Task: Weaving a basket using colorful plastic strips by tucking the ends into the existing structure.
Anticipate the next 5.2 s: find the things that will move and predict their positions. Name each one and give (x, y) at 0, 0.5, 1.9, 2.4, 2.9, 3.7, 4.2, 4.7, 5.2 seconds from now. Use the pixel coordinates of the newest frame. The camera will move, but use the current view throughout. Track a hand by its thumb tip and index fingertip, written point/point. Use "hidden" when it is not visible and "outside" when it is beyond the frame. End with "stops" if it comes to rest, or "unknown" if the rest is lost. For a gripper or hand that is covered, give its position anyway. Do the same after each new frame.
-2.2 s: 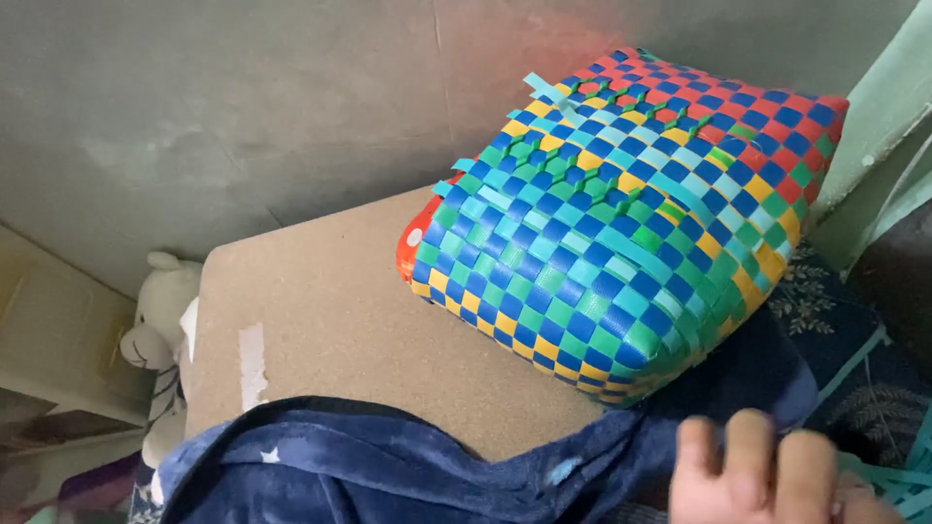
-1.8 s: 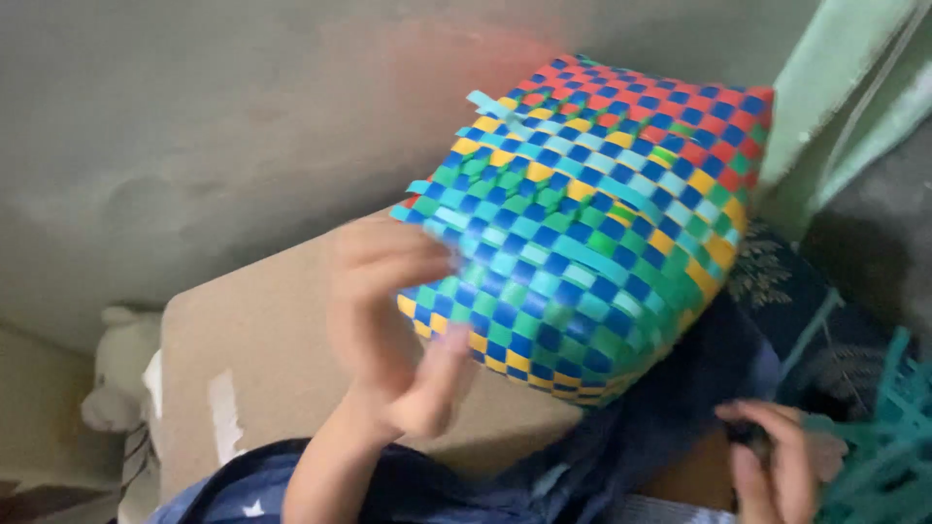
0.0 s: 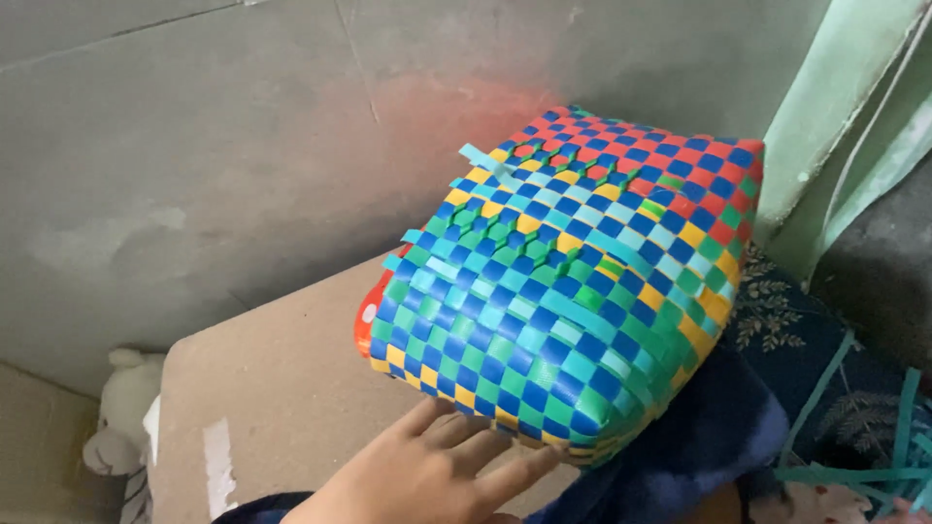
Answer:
teal plastic strip: hidden (594, 454) (596, 458) outside (661, 484) (622, 463) (601, 428) (599, 435) (599, 438)
left hand: (520, 517)/(558, 445) outside/(618, 445) (571, 449)/(625, 403) outside outside/(680, 473) outside/(579, 514) (504, 314)/(521, 269) stops

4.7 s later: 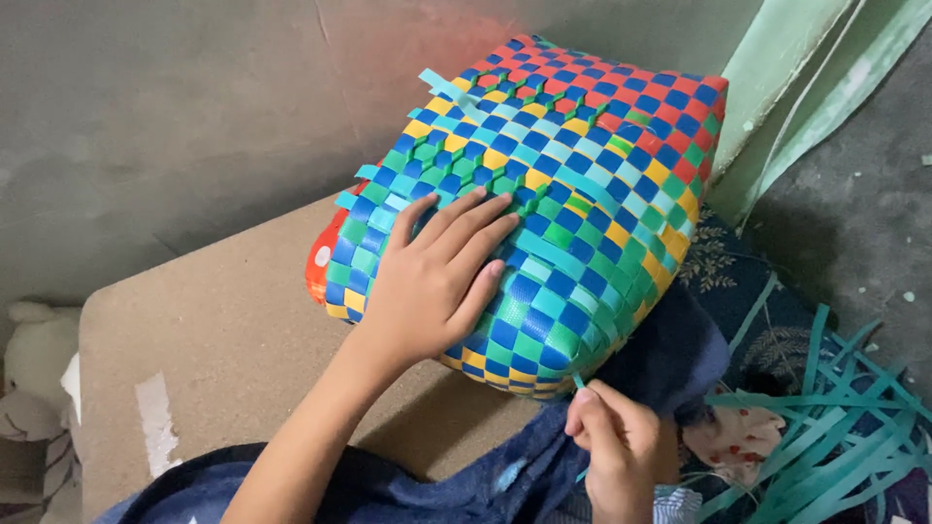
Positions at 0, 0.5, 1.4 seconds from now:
teal plastic strip: (580, 386) (578, 388) (574, 425)
right hand: (585, 390)/(578, 438) (582, 390)/(567, 430) (570, 406)/(561, 416)

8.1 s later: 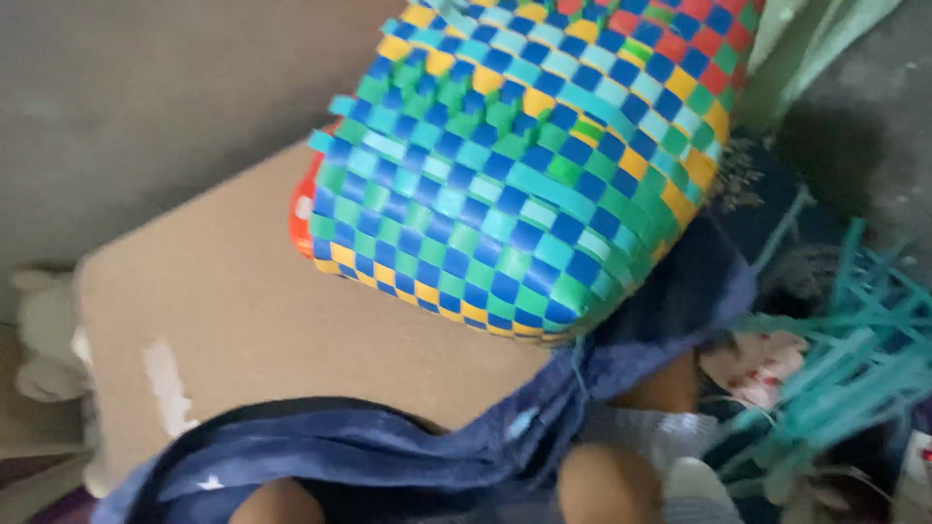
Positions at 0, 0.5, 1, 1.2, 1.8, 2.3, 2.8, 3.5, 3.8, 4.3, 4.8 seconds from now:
teal plastic strip: (580, 373) (580, 373) (580, 373) (580, 373) (581, 345) (587, 337) (591, 333) (606, 331) (599, 354) (592, 380) (593, 352)

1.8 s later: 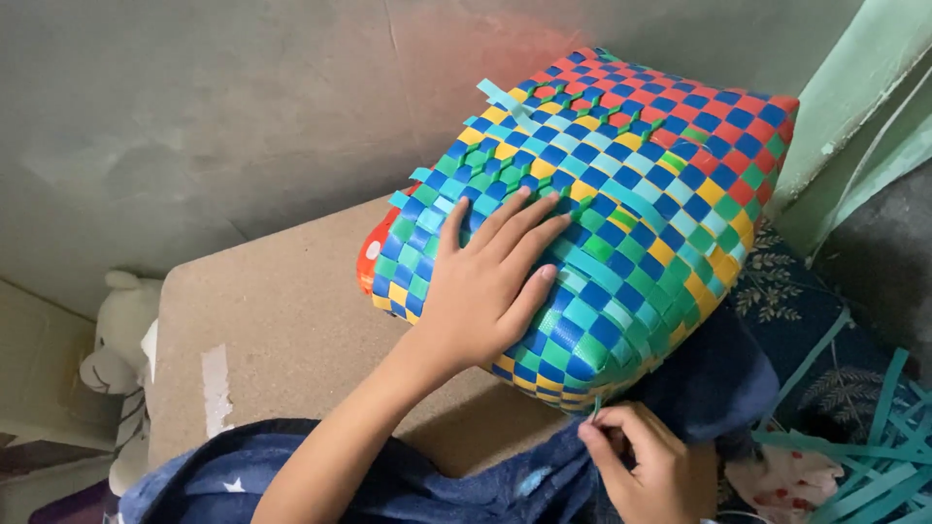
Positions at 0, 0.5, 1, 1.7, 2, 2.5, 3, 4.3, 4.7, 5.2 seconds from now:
teal plastic strip: (596, 413) (602, 406) (605, 398) (620, 400) (610, 418) (600, 431) (603, 408) (605, 419) (607, 410) (606, 402)
right hand: (587, 420)/(592, 434) (600, 415)/(615, 447) (608, 397)/(608, 423) (615, 406)/(631, 394) (628, 398)/(632, 389) (641, 432)/(647, 419) (645, 422)/(696, 422) (648, 415)/(628, 397) (635, 408)/(620, 395) (621, 414)/(616, 392)

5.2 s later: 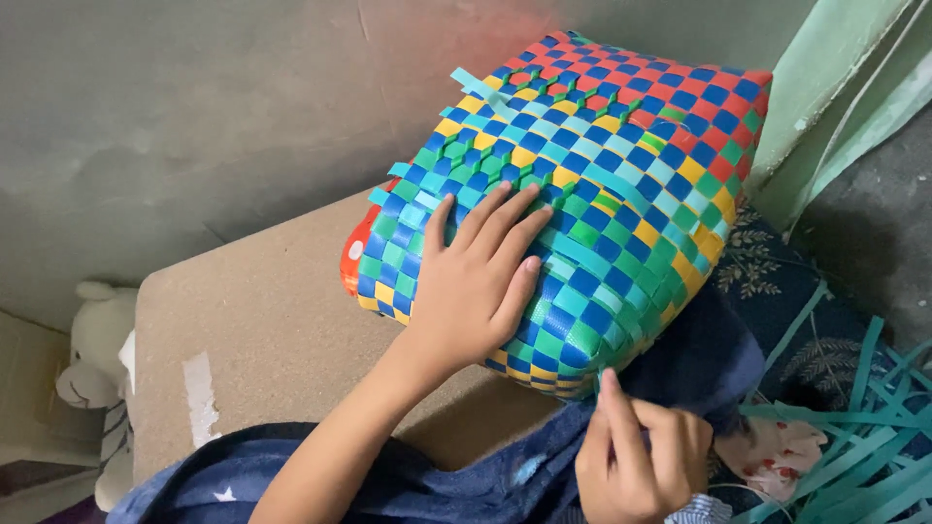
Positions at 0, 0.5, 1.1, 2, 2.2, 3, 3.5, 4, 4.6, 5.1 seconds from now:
teal plastic strip: (599, 384) (609, 382) (613, 383) (597, 380) (605, 380) (594, 392) (601, 377) (601, 385) (593, 370) (594, 420)
right hand: (614, 395)/(608, 373) (623, 383)/(616, 371) (620, 392)/(637, 378) (599, 381)/(612, 408) (612, 378)/(615, 388) (606, 372)/(609, 379) (609, 369)/(608, 379) (618, 378)/(617, 380) (599, 372)/(606, 379) (596, 352)/(588, 334)

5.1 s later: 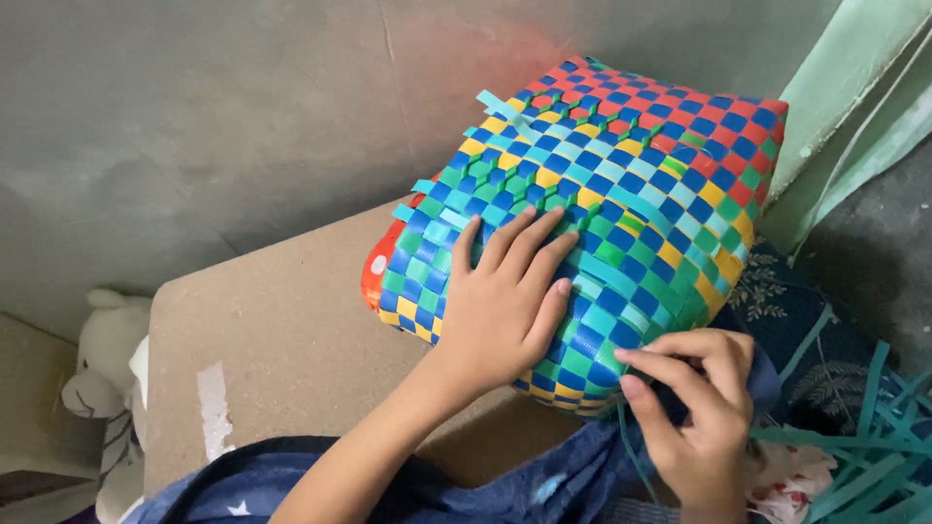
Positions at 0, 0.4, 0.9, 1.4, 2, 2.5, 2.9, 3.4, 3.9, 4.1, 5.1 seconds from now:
teal plastic strip: (628, 437) (630, 430) (628, 428) (629, 445) (624, 387) (625, 396) (628, 379) (627, 420) (630, 422) (631, 425) (634, 437)
right hand: (629, 368)/(619, 349) (636, 355)/(626, 360) (654, 337)/(635, 336) (612, 348)/(627, 345) (628, 361)/(635, 352) (648, 388)/(646, 360) (636, 374)/(625, 365) (620, 359)/(625, 346) (626, 370)/(636, 334) (632, 358)/(613, 339) (611, 379)/(602, 341)

